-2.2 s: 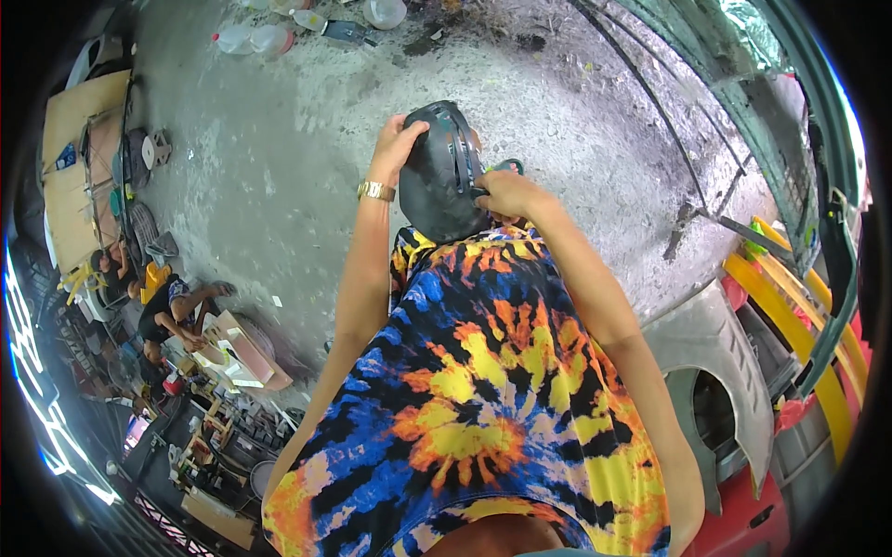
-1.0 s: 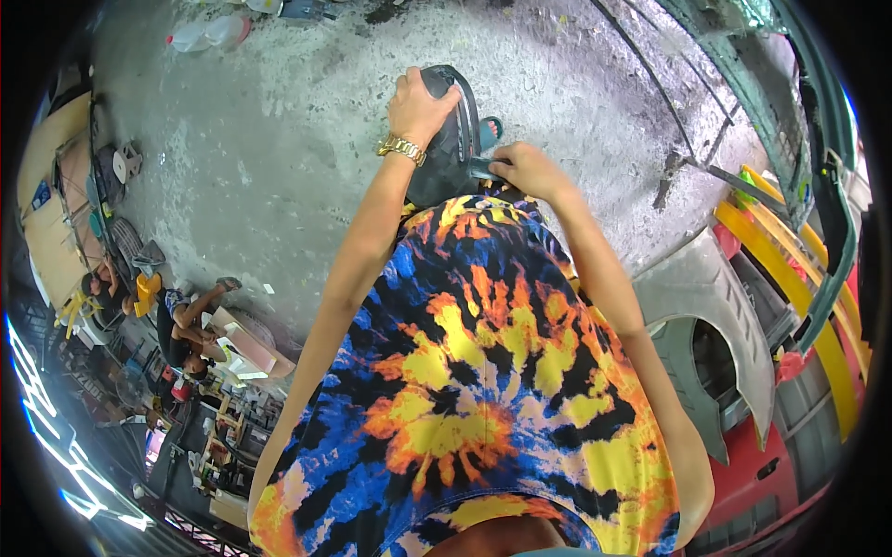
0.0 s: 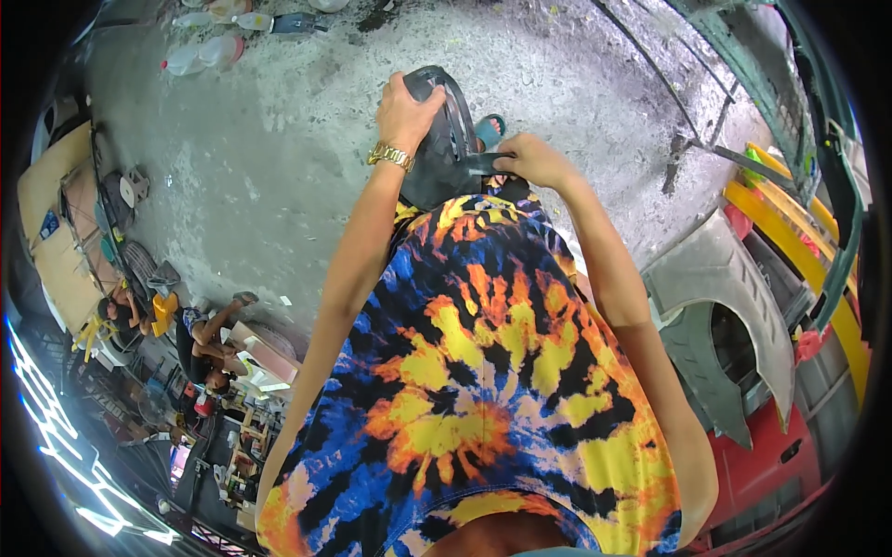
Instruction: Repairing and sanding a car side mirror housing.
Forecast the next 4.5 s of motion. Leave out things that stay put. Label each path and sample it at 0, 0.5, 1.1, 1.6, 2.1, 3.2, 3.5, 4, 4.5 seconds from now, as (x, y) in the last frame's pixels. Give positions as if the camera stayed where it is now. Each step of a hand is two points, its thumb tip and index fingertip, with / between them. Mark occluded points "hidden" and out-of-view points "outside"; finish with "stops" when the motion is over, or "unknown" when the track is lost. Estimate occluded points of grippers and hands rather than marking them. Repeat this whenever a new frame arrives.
black side mirror housing: (443, 139) (441, 142) (442, 142) (440, 138) (379, 104) (358, 267) (361, 241) (370, 230) (323, 232)
dark folded sandpaper strip: (489, 163) (486, 167) (476, 162) (475, 159) (624, 108) (578, 54) (551, 84) (541, 80) (545, 67)
left hand: (444, 87)/(405, 74) (442, 89)/(405, 78) (442, 91)/(403, 80) (434, 89)/(396, 79) (332, 69)/(311, 63) (466, 389)/(465, 498) (480, 342)/(475, 482) (484, 325)/(463, 463) (445, 322)/(378, 445)
right hand: (493, 169)/(490, 161) (487, 170)/(487, 165) (483, 170)/(487, 166) (474, 162)/(479, 159) (631, 135)/(623, 135) (551, 92)/(541, 74) (538, 99)/(528, 76) (529, 107)/(520, 87) (532, 97)/(530, 95)

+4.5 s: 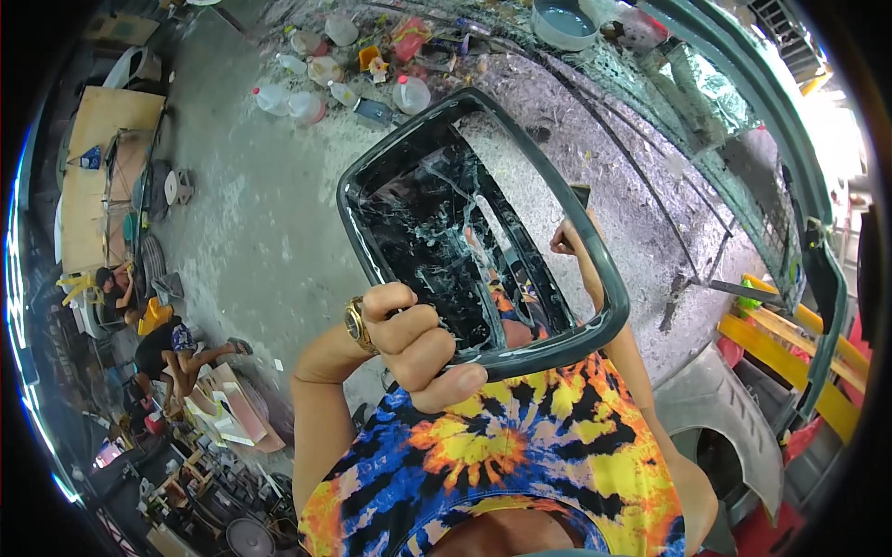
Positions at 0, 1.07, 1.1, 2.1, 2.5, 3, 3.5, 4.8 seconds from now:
black side mirror housing: (478, 240) (465, 245) (465, 246) (481, 249) (486, 252) (492, 253) (488, 254) (471, 249)
dark folded sandpaper strip: (580, 199) (510, 256) (509, 257) (509, 274) (511, 268) (510, 267) (502, 263) (550, 256)
left hand: (518, 330)/(487, 374) (471, 202)/(440, 187) (471, 203)/(440, 188) (493, 212)/(462, 194) (503, 215)/(473, 196) (509, 218)/(482, 194) (504, 216)/(475, 195) (475, 208)/(446, 193)
right hand: (568, 221)/(565, 220) (510, 261)/(514, 263) (510, 261)/(513, 264) (509, 287)/(521, 288) (512, 273)/(516, 268) (506, 273)/(508, 265) (503, 271)/(505, 266) (565, 265)/(570, 263)

